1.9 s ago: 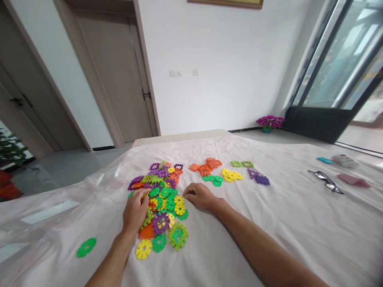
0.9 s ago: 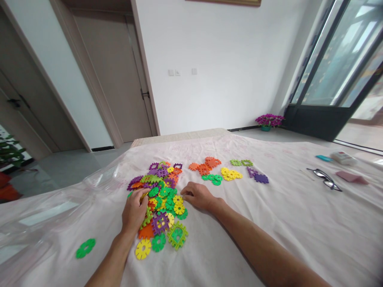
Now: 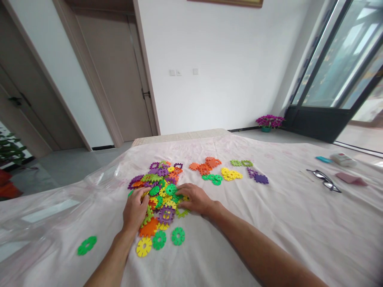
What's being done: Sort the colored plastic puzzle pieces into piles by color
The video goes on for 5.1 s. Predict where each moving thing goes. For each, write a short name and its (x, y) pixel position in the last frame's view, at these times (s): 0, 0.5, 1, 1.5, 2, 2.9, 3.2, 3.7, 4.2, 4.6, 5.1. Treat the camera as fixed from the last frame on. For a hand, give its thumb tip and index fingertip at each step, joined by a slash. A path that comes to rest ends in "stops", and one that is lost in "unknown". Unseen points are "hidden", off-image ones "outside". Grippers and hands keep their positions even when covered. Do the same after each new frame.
yellow round gear piece: hidden (190, 190) (196, 192) (197, 191) (195, 190) (202, 182) (205, 180) hidden hidden hidden hidden
right hand: (177, 209)/(175, 196) (186, 197)/(185, 189) (193, 182)/(192, 184) (216, 167)/(214, 166) (196, 191)/(195, 186) (202, 178)/(202, 180) (207, 174)/(206, 175) (199, 184)/(196, 185) (197, 185)/(193, 186) stops

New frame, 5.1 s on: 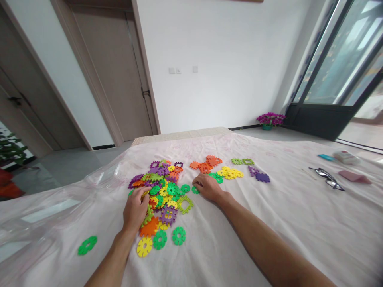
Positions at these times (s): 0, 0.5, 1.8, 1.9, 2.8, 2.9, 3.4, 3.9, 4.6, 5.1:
bunch of yellow gear pieces: (230, 173) (230, 173) (230, 173) (230, 173) (230, 173) (230, 173) (230, 173) (238, 173) stops
right hand: (196, 184)/(194, 186) (196, 184)/(194, 186) (201, 180)/(198, 182) (202, 179)/(200, 180) (203, 178)/(200, 179) (205, 176)/(203, 174) (210, 175)/(211, 172) (215, 172)/(216, 170) stops

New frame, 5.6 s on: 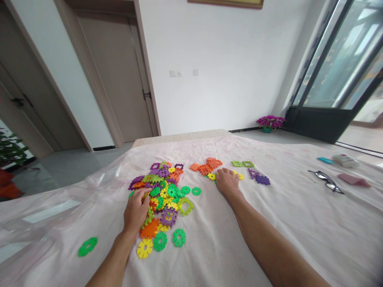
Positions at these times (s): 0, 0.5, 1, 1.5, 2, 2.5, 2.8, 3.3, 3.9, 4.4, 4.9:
yellow round gear piece: (212, 176) (212, 176) (212, 176) (212, 176) (209, 178) (203, 184) (202, 186) (199, 185) hidden hidden hidden
bunch of yellow gear pieces: (239, 176) (239, 176) (239, 176) (239, 176) (239, 176) (239, 176) (239, 176) (239, 176) (234, 174) (236, 177) (232, 177)
right hand: (217, 173)/(217, 175) (217, 173)/(217, 175) (217, 173)/(217, 175) (217, 174)/(216, 175) (216, 171)/(214, 169) (205, 179)/(201, 177) (215, 169)/(212, 168) (194, 192)/(194, 179) (213, 178)/(212, 176) (214, 176)/(214, 174) (200, 180)/(198, 180)

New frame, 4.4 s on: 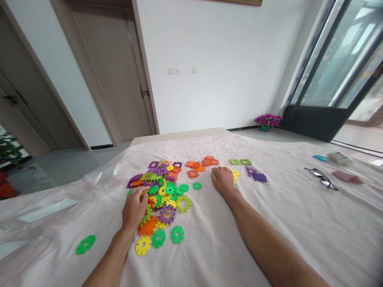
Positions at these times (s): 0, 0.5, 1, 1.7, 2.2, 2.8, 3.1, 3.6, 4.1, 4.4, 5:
yellow round gear piece: hidden (221, 188) (221, 188) (221, 188) (221, 188) (221, 188) (221, 188) (221, 188) (221, 188) (214, 191) (212, 194)
bunch of yellow gear pieces: (234, 175) (229, 175) (229, 175) (229, 168) stops
green round gear piece: hidden (231, 185) (231, 185) (231, 185) (231, 185) (231, 185) (233, 188) (230, 186) (227, 188) (223, 189) (219, 192)
right hand: (212, 174)/(212, 172) (198, 178)/(196, 178) (204, 176)/(205, 179) (224, 179)/(221, 175) (223, 180)/(223, 176) (225, 186)/(220, 179) (230, 189)/(224, 183) (236, 190)/(229, 184) (226, 185)/(224, 184) (221, 185)/(221, 185) (215, 186)/(213, 185)

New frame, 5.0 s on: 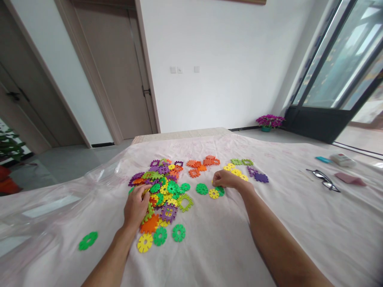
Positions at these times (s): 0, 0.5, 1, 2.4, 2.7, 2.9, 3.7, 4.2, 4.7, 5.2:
bunch of yellow gear pieces: (235, 171) (235, 171) (235, 171) (235, 171) (230, 167) (218, 170) (215, 174) (223, 174) (234, 177) (234, 177)
right hand: (216, 186)/(215, 185) (215, 185)/(215, 184) (214, 182)/(214, 182) (221, 166)/(218, 168) (225, 170)/(227, 168) (222, 168)/(221, 174) (210, 177)/(210, 167) (222, 178)/(217, 174) (214, 189)/(211, 183) (217, 193)/(212, 187)

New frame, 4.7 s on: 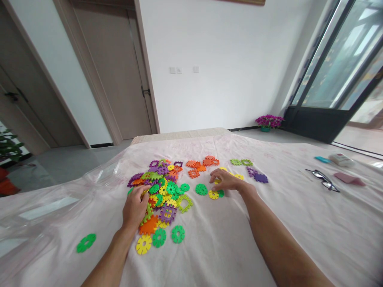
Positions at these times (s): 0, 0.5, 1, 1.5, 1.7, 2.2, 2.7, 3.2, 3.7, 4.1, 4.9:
green round gear piece: (202, 189) (202, 189) (202, 189) (202, 189) (202, 189) (202, 189) (202, 189) (202, 189) (202, 189) (193, 192) (201, 193)
green round gear piece: (185, 187) (185, 187) (185, 187) (185, 187) (185, 187) (185, 187) (185, 187) (185, 187) (185, 187) (188, 191) (193, 194)
yellow round gear piece: (214, 195) (214, 193) (213, 190) (208, 181) stops
green round gear piece: (220, 193) (220, 193) (220, 191) (215, 184) (215, 182) (212, 180) (217, 178) (220, 182) hidden hidden (208, 198)
left hand: (146, 193)/(150, 187) (146, 193)/(150, 187) (146, 193)/(150, 187) (146, 193)/(150, 187) (147, 193)/(152, 187) (140, 192)/(145, 186) (131, 193)/(133, 186) stops
right hand: (214, 190)/(211, 184) (216, 194)/(212, 187) (217, 192)/(214, 187) (210, 180)/(211, 180) (211, 177)/(210, 179) (206, 183)/(204, 179) (215, 183)/(212, 178) (219, 177)/(216, 174) (200, 182)/(196, 177) (192, 194)/(188, 192) (217, 197)/(214, 190)

